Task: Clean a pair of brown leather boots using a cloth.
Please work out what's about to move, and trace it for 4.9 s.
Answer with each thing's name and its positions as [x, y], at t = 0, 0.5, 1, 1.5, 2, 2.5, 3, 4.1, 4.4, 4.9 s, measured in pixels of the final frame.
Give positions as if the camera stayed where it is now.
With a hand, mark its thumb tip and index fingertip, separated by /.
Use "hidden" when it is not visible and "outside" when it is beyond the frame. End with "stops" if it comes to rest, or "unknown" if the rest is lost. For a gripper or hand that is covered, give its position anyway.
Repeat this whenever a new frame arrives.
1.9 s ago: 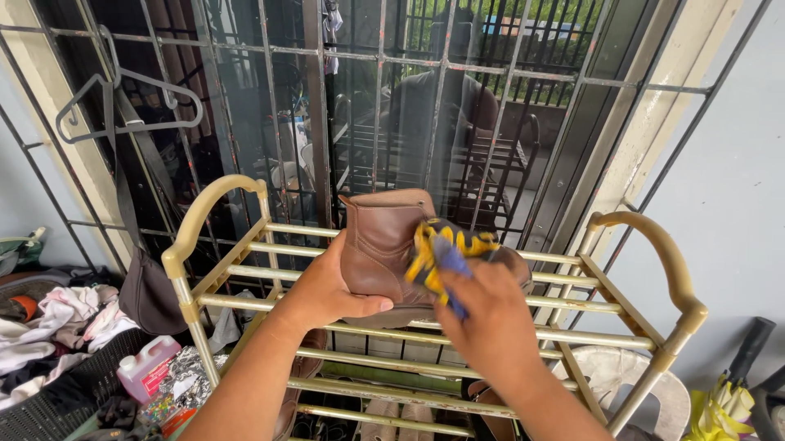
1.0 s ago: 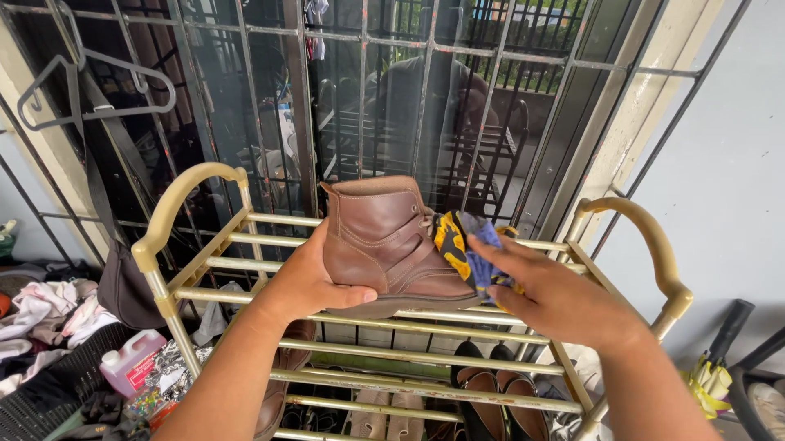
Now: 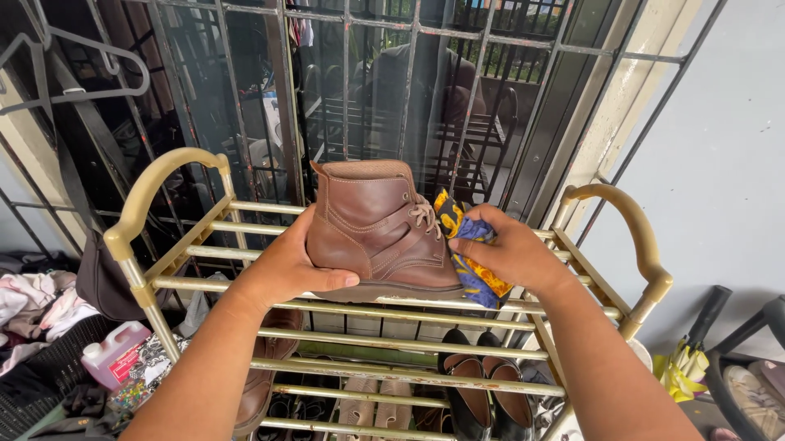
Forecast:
blue and yellow patterned cloth: [470, 246] [488, 238] [419, 227] [463, 248] [456, 236] [445, 243] [379, 287] [496, 234] [503, 221] [445, 236]
left hand: [353, 282]/[340, 200] [355, 293]/[346, 203] [357, 277]/[348, 207] [355, 275]/[340, 205] [354, 265]/[344, 208] [357, 261]/[347, 210] [351, 243]/[345, 209] [351, 249]/[338, 200] [350, 255]/[337, 195] [354, 277]/[339, 200]
right hand: [455, 246]/[465, 228] [487, 223]/[492, 218] [388, 264]/[382, 233] [455, 264]/[457, 238] [466, 242]/[483, 220] [430, 283]/[432, 246] [383, 324]/[363, 293] [485, 244]/[490, 224] [501, 234]/[508, 219] [446, 252]/[453, 237]

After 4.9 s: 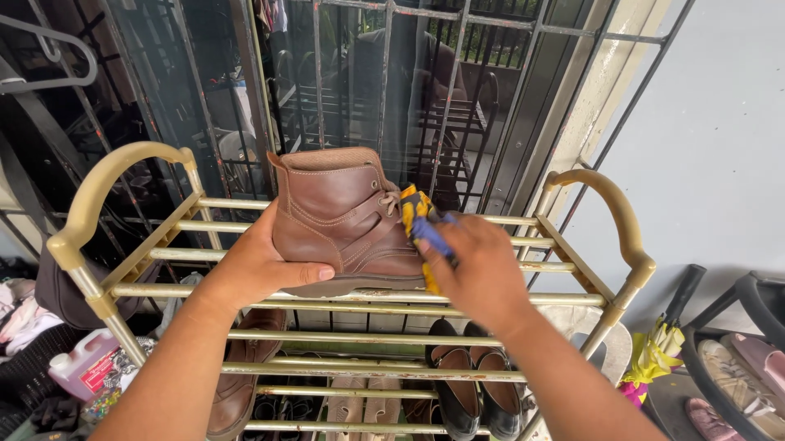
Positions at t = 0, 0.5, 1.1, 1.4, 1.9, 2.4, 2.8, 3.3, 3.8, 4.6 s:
blue and yellow patterned cloth: [424, 230] [438, 217] [489, 245] [470, 257] [465, 236] [482, 230] [444, 256] [445, 254] [443, 236] [432, 256]
right hand: [426, 247]/[433, 231] [429, 199]/[438, 199] [482, 245]/[494, 247] [458, 258]/[472, 253] [471, 236]/[460, 208] [479, 218]/[474, 217] [451, 267]/[430, 214] [429, 262]/[423, 210] [440, 220]/[438, 202] [427, 293]/[435, 228]

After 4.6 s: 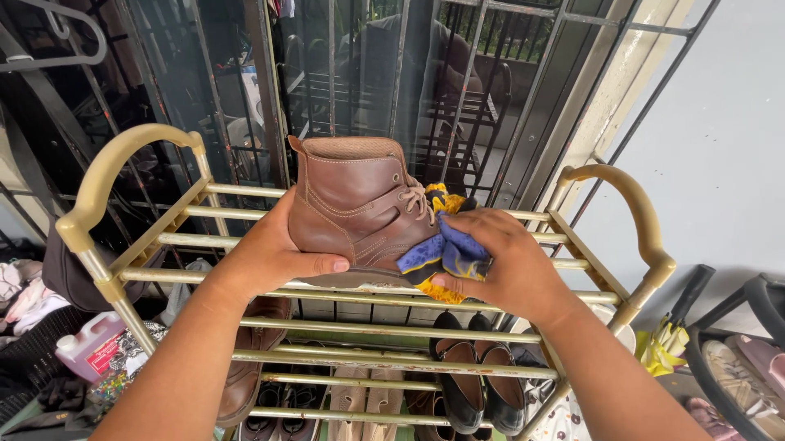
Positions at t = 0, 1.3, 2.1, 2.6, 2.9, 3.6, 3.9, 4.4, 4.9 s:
blue and yellow patterned cloth: [445, 247] [470, 260] [510, 226] [489, 239] [473, 233] [454, 241] [450, 251] [471, 229] [489, 244]
right hand: [439, 284]/[448, 219] [490, 282]/[492, 254] [510, 233]/[504, 212] [480, 253]/[486, 222] [472, 255]/[480, 211] [433, 258]/[461, 216] [450, 272]/[465, 239] [459, 230]/[475, 212] [476, 251]/[497, 234]

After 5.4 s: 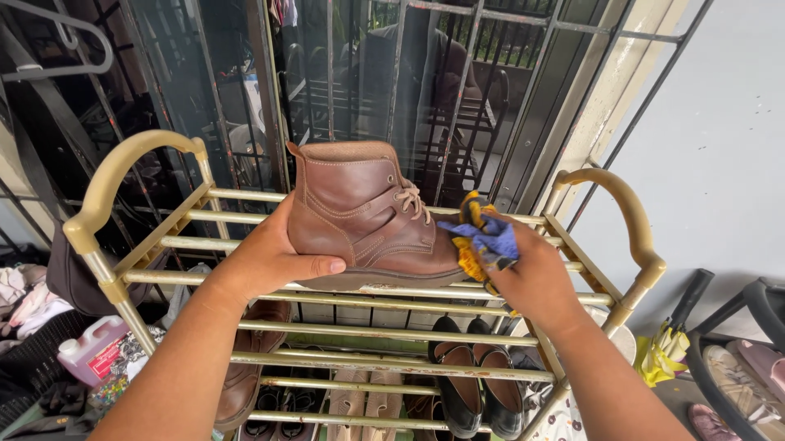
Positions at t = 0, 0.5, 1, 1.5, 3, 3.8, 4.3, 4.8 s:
blue and yellow patterned cloth: [482, 243] [451, 248] [456, 265] [438, 270] [342, 247] [350, 202] [394, 282] [411, 203]
left hand: [344, 270]/[329, 186] [342, 267]/[328, 189] [342, 270]/[328, 189] [345, 270]/[329, 189] [338, 272]/[326, 199] stops
right hand: [486, 255]/[486, 226] [452, 267]/[448, 235] [468, 282]/[457, 252] [453, 297]/[449, 264] [365, 276]/[336, 224] [387, 248]/[356, 181] [424, 305]/[387, 256] [425, 240]/[424, 175]

